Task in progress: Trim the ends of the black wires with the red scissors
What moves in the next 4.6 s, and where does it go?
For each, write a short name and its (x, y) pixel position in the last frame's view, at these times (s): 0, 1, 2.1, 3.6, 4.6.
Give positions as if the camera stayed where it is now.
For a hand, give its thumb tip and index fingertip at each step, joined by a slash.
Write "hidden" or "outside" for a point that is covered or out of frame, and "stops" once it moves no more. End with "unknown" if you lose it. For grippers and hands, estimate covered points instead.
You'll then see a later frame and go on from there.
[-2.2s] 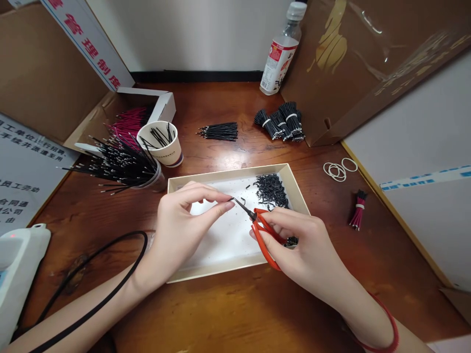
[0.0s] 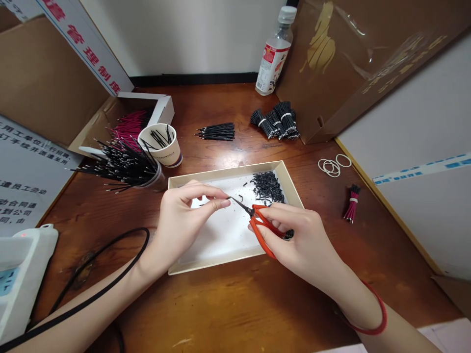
right hand: (256, 221)/(265, 237) (253, 222)/(253, 228) (255, 222)/(262, 236) (255, 223)/(256, 232) (254, 223)/(259, 233)

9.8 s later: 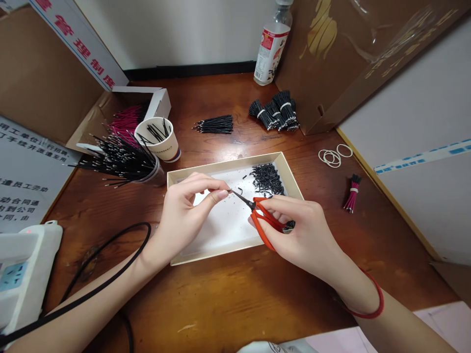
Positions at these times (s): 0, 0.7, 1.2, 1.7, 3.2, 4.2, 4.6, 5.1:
red scissors: (260, 213) (260, 213) (260, 213) (259, 213) (261, 213) (263, 213) (274, 211) (258, 212)
right hand: (255, 216)/(259, 224) (256, 216)/(260, 225) (256, 216)/(263, 227) (255, 215)/(261, 227) (258, 215)/(261, 226) (256, 213)/(261, 223) (260, 206)/(268, 215) (255, 214)/(263, 226)

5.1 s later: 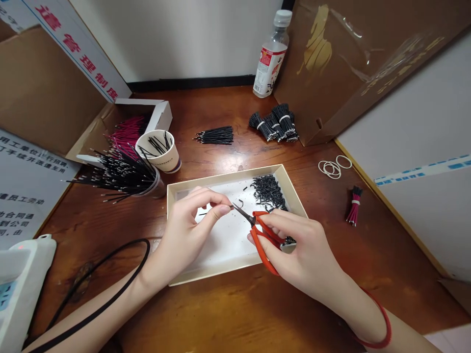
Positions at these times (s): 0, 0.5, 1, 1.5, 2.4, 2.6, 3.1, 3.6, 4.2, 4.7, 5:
red scissors: (260, 228) (260, 228) (260, 208) (267, 204) (272, 207) (272, 207) (287, 157) (223, 141) (120, 156) (118, 115) (212, 230)
single black wire: (217, 210) (216, 210) (224, 212) (228, 215) (220, 217) (220, 218) (272, 156) (214, 147) hidden hidden hidden
small bunch of black wires: hidden hidden hidden hidden hidden hidden hidden hidden (107, 162) (97, 94) (187, 186)
left hand: (227, 204)/(230, 212) (227, 204)/(230, 213) (234, 212)/(236, 217) (236, 212)/(238, 223) (232, 211)/(234, 217) (232, 212)/(234, 217) (228, 202)/(231, 206) (226, 206)/(236, 210) (229, 211)/(236, 217) (225, 202)/(235, 204) (178, 167)/(219, 181)
right hand: (256, 231)/(265, 244) (260, 229)/(266, 246) (233, 212)/(243, 204) (239, 212)/(249, 206) (253, 210)/(254, 204) (253, 210)/(253, 204) (251, 174)/(260, 165) (217, 135)/(223, 139) (127, 173)/(124, 165) (102, 135)/(110, 121) (207, 217)/(208, 222)

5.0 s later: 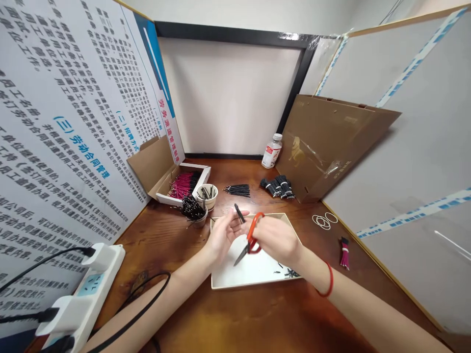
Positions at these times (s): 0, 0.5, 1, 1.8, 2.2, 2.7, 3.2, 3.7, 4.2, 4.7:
red scissors: (251, 238) (278, 237) (279, 228) (275, 248) stops
small bunch of black wires: (240, 215) (260, 238) (250, 232) (237, 228) stops
left hand: (234, 206)/(248, 218) (261, 244)/(261, 255) (255, 233)/(253, 241) (251, 231)/(252, 230) stops
right hand: (249, 231)/(249, 234) (259, 236)/(269, 235) (259, 236)/(270, 231) (270, 246)/(273, 252) (269, 248)/(275, 258) (271, 250)/(274, 259) (271, 250)/(275, 259) (269, 249)/(275, 259) (270, 249)/(276, 259) (269, 251)/(273, 258)

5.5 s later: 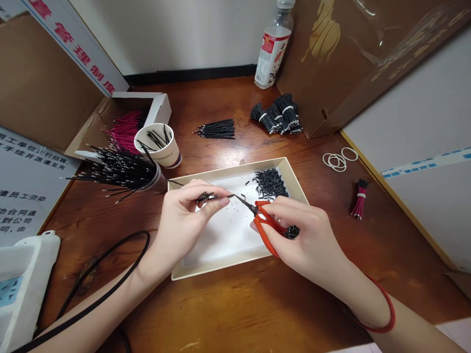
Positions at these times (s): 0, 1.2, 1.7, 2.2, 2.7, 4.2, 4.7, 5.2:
right hand: (257, 220)/(263, 230) (259, 220)/(268, 234) (257, 221)/(267, 234) (261, 220)/(274, 238) (259, 222)/(273, 238) (256, 221)/(261, 230) (257, 221)/(262, 230) (260, 219)/(269, 231)

